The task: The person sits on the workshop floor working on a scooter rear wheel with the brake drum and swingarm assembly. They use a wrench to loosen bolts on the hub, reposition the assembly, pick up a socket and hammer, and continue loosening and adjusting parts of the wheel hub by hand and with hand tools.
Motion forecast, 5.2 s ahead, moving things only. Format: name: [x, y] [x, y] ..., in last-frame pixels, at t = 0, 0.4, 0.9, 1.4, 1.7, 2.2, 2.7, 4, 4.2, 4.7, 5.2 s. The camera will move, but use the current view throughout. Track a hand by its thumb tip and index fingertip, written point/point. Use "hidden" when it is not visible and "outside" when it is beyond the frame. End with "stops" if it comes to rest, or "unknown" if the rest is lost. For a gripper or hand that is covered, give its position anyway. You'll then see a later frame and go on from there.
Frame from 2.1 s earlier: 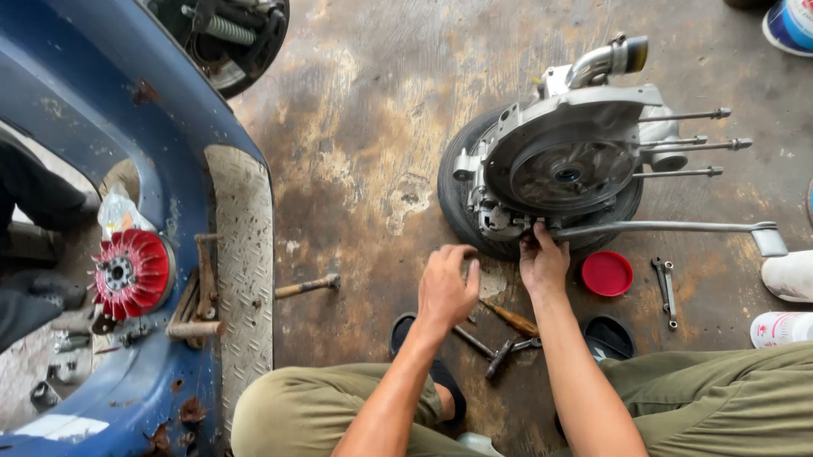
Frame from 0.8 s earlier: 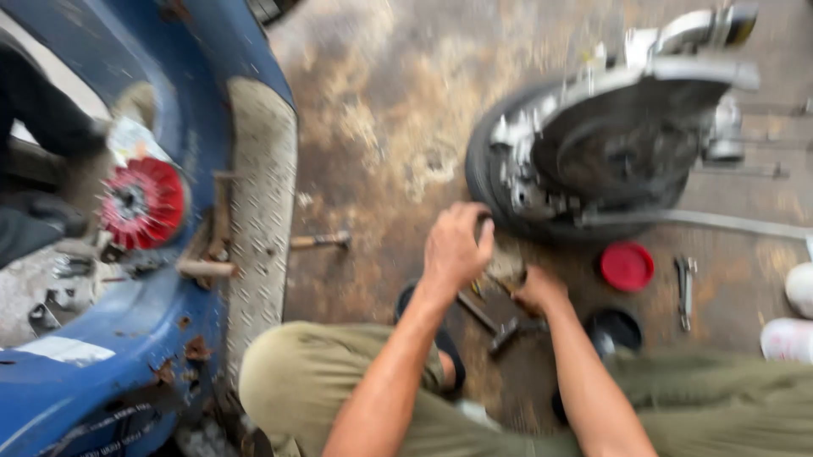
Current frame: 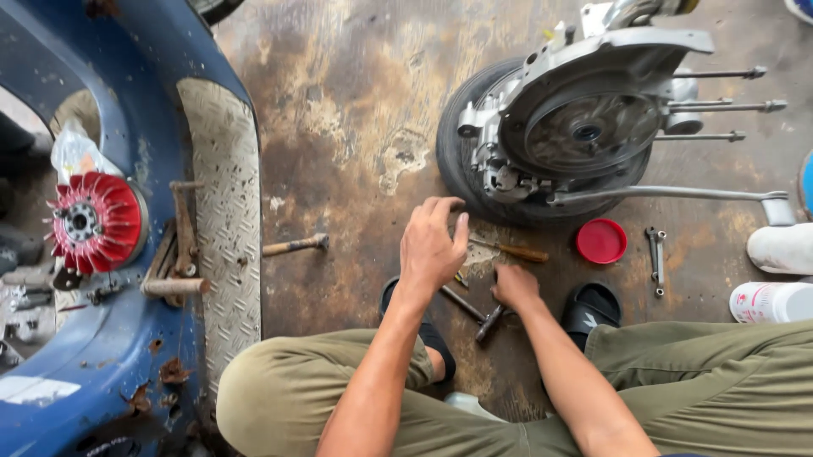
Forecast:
scooter engine assembly with wheel and kick-start lever: [569, 127] [569, 127] [569, 127] [569, 127] [569, 127] [569, 127] [569, 127] [594, 130] [596, 130] [596, 138] [589, 137]
left hand: [463, 219]/[463, 204] [464, 223]/[465, 210] [464, 226]/[465, 213] [464, 224]/[462, 213] [466, 227]/[454, 238] [458, 232]/[458, 219] [469, 226]/[468, 212] [558, 104]/[553, 63] [553, 103]/[552, 60] [552, 100]/[554, 56] [534, 103]/[554, 55]
right hand: [494, 291]/[497, 272] [486, 289]/[493, 282] [473, 258]/[472, 250] [483, 242]/[480, 246] [488, 233]/[484, 244] [487, 261]/[489, 254] [480, 275]/[480, 271] [692, 172]/[684, 170] [710, 175]/[702, 187] [679, 171]/[678, 172] [697, 186]/[693, 183]

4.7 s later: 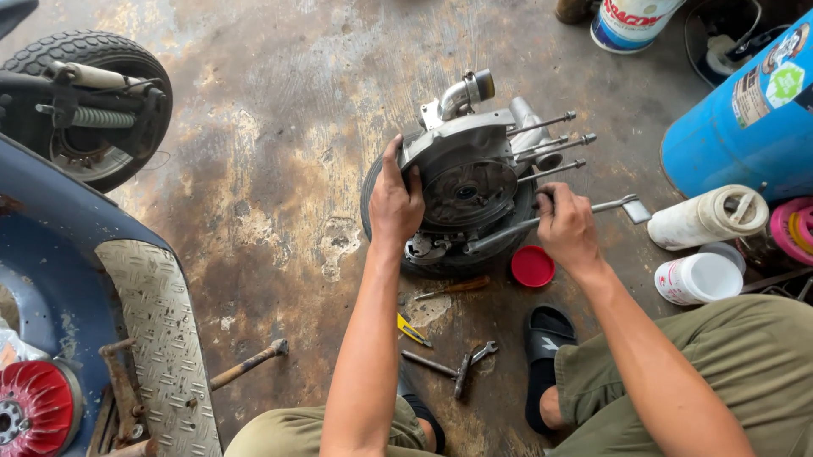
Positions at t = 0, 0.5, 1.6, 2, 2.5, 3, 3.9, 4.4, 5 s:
left hand: [413, 169]/[398, 136] [400, 176]/[398, 135] [397, 171]/[394, 130] [397, 158]/[383, 127] [386, 164]/[378, 123] [383, 167]/[378, 130] [385, 165]/[375, 125] [387, 167]/[380, 127] [388, 169]/[383, 128]
right hand: [540, 193]/[540, 193] [567, 195]/[563, 193] [568, 203]/[563, 202] [570, 214]/[564, 216] [570, 187]/[564, 184] [581, 175]/[577, 173] [570, 206]/[566, 205] [585, 176]/[579, 172] [586, 177]/[578, 171]

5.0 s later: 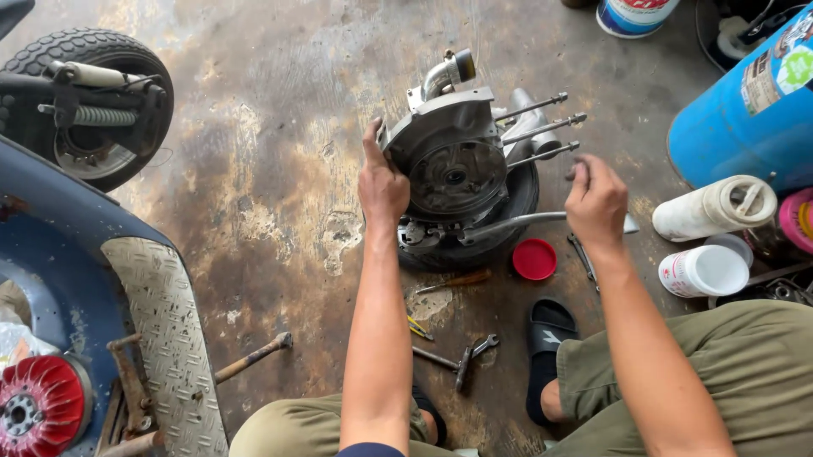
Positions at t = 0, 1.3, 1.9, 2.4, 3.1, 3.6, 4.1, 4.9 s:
right hand: [582, 164]/[575, 159] [563, 194]/[558, 190] [560, 216]/[554, 214] [554, 178]/[549, 179] [559, 184]/[555, 184] [561, 191]/[560, 190] [560, 192]/[560, 197] [557, 187]/[554, 187]

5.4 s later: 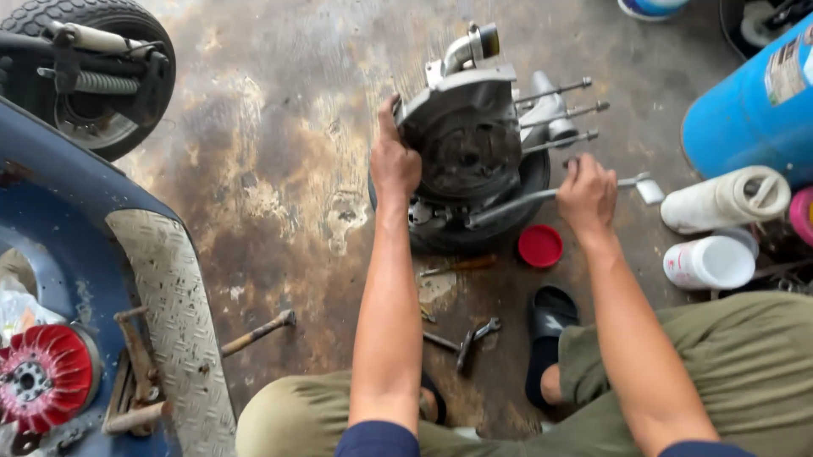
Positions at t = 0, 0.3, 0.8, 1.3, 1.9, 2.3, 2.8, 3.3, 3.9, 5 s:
scooter engine assembly with wheel and kick-start lever: [466, 151] [465, 149] [467, 152] [468, 156] [466, 151] [468, 162] [471, 154] [472, 151] [480, 135] [482, 133]
left hand: [400, 132]/[399, 93] [398, 130]/[395, 91] [404, 134]/[397, 94] [404, 133]/[403, 96] [400, 129]/[398, 95] [401, 145]/[404, 103] [413, 152]/[392, 124] [397, 170]/[394, 155] [394, 223]/[398, 213] [412, 220]/[424, 213]
right hand: [570, 163]/[572, 168] [567, 213]/[565, 216] [550, 216]/[545, 217] [575, 179]/[570, 181] [589, 168]/[586, 164] [592, 172]/[584, 165] [598, 181]/[598, 172] [642, 196]/[645, 186] [600, 206]/[599, 198] [549, 203]/[546, 196]

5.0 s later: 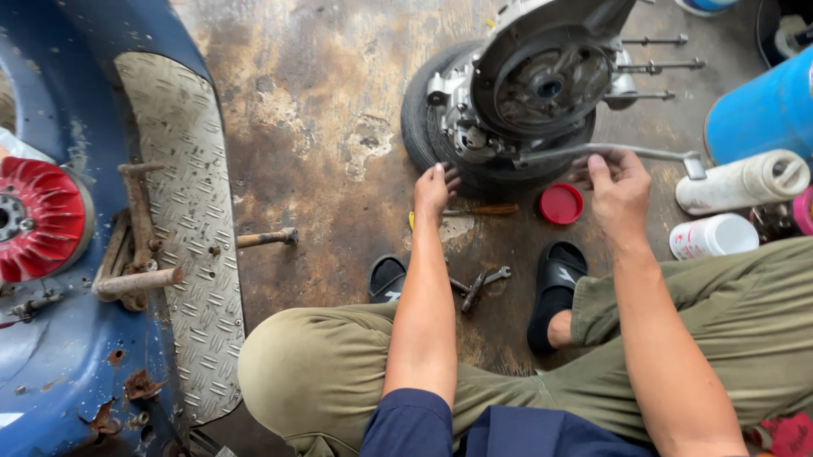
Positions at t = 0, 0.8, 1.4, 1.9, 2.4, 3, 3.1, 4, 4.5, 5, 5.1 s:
scooter engine assembly with wheel and kick-start lever: [527, 91] [522, 89] [530, 90] [525, 93] [537, 64] [536, 54] [535, 54] [529, 57] stops
left hand: [437, 166]/[446, 164] [465, 146]/[450, 144] [466, 71]/[439, 67] [450, 58]/[469, 66] [449, 22]/[466, 59] [437, 2]/[458, 34] [437, 1]/[455, 38] [443, 9]/[455, 53] [447, 6]/[456, 53] [443, 16]/[456, 50] [408, 43]/[424, 49]
right hand: [595, 158]/[594, 152] [608, 156]/[607, 150] [620, 128]/[625, 122] [594, 135]/[601, 129] [637, 65]/[647, 64] [645, 5]/outside [648, 2]/outside [648, 37]/[653, 24] [647, 32]/[648, 25] [645, 26]/[646, 19] [646, 23]/[646, 15]

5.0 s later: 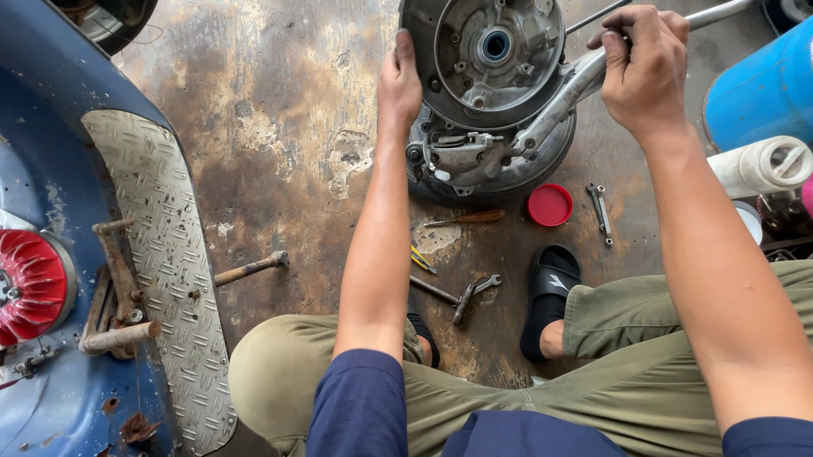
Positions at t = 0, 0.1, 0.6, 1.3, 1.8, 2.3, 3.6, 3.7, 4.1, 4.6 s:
small metal nut: hidden hidden hidden [651, 223] [632, 221] [607, 201] hidden hidden hidden hidden
left hand: [402, 41]/[425, 66] [371, 71]/[394, 69] [416, 83]/[387, 66] [441, 64]/[394, 51] [455, 60]/[402, 53] [453, 60]/[407, 59] [457, 74]/[418, 60] [455, 76]/[419, 63] [424, 70]/[423, 70] [423, 72]/[420, 71]
right hand: [610, 28]/[609, 22] [610, 24]/[609, 18] [603, 41]/[601, 27] [637, 231]/[662, 221] [623, 230]/[642, 219] [614, 210]/[621, 199] [473, 203]/[471, 199] [459, 203]/[459, 202] [445, 199]/[444, 196] [455, 194]/[455, 189]

